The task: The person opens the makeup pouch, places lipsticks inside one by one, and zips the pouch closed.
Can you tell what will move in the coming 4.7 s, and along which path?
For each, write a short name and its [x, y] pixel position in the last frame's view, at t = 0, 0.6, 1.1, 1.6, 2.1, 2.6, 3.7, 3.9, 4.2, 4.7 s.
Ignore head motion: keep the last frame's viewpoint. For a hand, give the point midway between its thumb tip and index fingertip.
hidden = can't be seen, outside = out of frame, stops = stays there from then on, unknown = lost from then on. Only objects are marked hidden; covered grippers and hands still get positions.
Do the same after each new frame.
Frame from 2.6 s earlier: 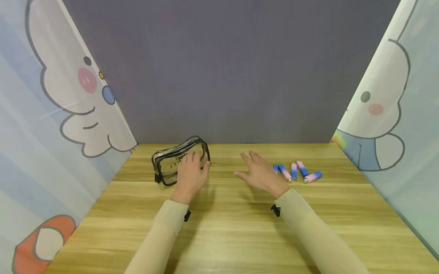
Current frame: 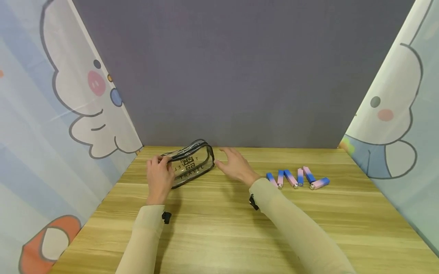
clear makeup pouch with black trim: [187, 164] [193, 166] [196, 168] [201, 168] [210, 168] [219, 168] [226, 171] stops
left hand: [167, 162] [169, 163] [172, 164] [178, 164] [188, 163] [198, 163] [203, 163] [201, 162] [197, 162] [196, 166]
right hand: [216, 155] [213, 154] [214, 155] [219, 156] [229, 158] [241, 160] [249, 163] stops

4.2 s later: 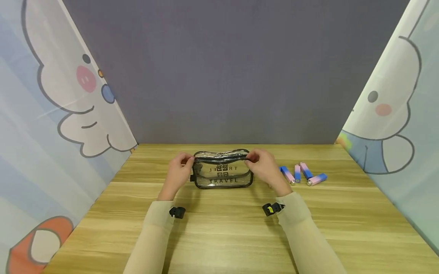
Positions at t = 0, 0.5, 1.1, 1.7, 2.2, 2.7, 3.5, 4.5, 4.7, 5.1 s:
left hand: [192, 160] [191, 164] [191, 171] stops
right hand: [245, 162] [246, 163] [246, 163] [246, 163] [246, 163] [246, 162] [247, 161] [231, 161] [223, 163] [211, 167]

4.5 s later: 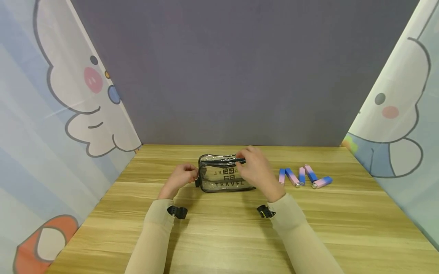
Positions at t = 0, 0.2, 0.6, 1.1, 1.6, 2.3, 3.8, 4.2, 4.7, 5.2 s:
left hand: [195, 175] [195, 175] [195, 175] [196, 175] [196, 176] [195, 174] [195, 169] [195, 167] [196, 164] [198, 162]
right hand: [236, 163] [228, 164] [215, 168] [208, 170] stops

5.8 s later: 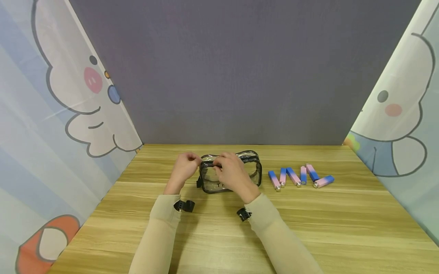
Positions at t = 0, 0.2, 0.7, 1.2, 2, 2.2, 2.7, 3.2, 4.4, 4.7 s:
left hand: [198, 162] [198, 162] [200, 161] [204, 160] [203, 160] [204, 160] [209, 161] [214, 160] [209, 171] [209, 170]

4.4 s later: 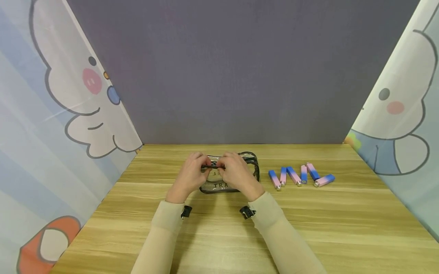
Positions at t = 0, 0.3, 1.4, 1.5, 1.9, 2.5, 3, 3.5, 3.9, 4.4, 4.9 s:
right hand: [217, 171] [216, 168] [218, 168] [219, 168] [218, 167] [218, 165] [219, 165] [218, 167] [220, 166] [223, 166] [224, 165]

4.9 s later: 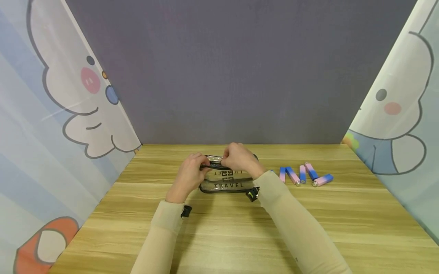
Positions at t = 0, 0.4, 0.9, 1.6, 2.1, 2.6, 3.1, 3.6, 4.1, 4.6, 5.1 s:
right hand: [224, 165] [225, 166] [228, 165] [232, 165] [232, 164] [234, 164] [236, 164] [238, 163] [241, 163] [244, 162] [246, 162]

